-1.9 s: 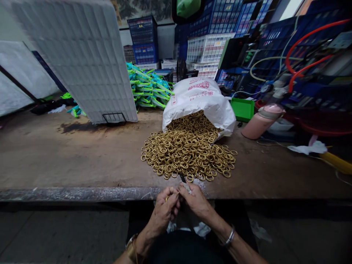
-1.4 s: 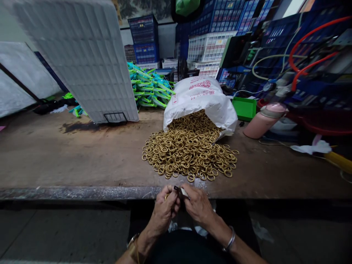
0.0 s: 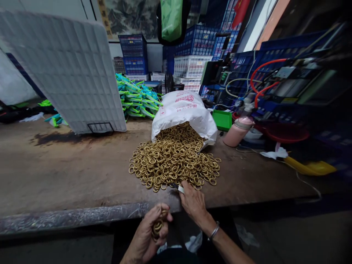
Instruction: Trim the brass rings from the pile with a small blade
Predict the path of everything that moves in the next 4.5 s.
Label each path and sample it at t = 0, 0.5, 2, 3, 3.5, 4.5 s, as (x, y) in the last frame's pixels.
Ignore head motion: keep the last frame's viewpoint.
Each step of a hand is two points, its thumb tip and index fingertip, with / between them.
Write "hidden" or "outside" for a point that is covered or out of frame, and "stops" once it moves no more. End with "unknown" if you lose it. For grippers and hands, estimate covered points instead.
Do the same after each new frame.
small blade with white-wrapped handle: (179, 188) (185, 190) (168, 207) (178, 188) (181, 188) (181, 194)
brass ring: hidden (175, 195) (154, 213) hidden hidden hidden
right hand: (183, 191)/(181, 188) (178, 192)/(178, 193) (174, 209)/(168, 210) (184, 192)/(181, 186) (184, 190)/(182, 189) (176, 194)/(176, 199)

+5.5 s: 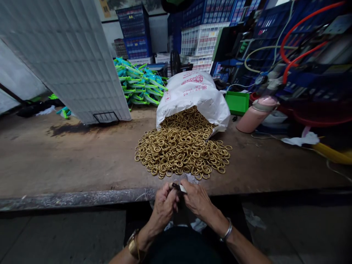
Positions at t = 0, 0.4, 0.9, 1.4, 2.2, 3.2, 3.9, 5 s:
small blade with white-wrapped handle: (180, 188) (189, 171) (187, 173) (184, 183) (180, 185) (176, 188) (179, 168) (184, 172)
brass ring: (171, 188) (172, 192) (168, 200) hidden hidden hidden (162, 205) hidden
brass ring: hidden hidden hidden (175, 187) (172, 188) (165, 190) (167, 191) hidden
left hand: (180, 189)/(178, 196) (176, 188)/(179, 193) (172, 182)/(173, 189) (174, 186)/(176, 193) (172, 185)/(173, 191) (173, 187)/(172, 196) (167, 186)/(170, 187) (174, 177)/(175, 181)
right hand: (186, 191)/(181, 190) (191, 174)/(188, 170) (192, 176)/(186, 174) (178, 181)/(178, 187) (181, 187)/(179, 191) (183, 190)/(178, 188) (183, 169)/(179, 168) (176, 174)/(180, 185)

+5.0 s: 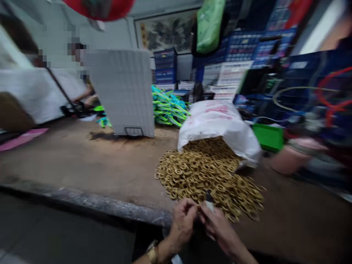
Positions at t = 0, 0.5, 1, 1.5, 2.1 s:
small blade with white-wrapped handle: (209, 202) (207, 205) (204, 208) (196, 216) (194, 217)
left hand: (198, 205)/(198, 210) (197, 212)/(195, 216) (195, 220)/(194, 222) (192, 212)/(191, 219) (193, 216)/(190, 222)

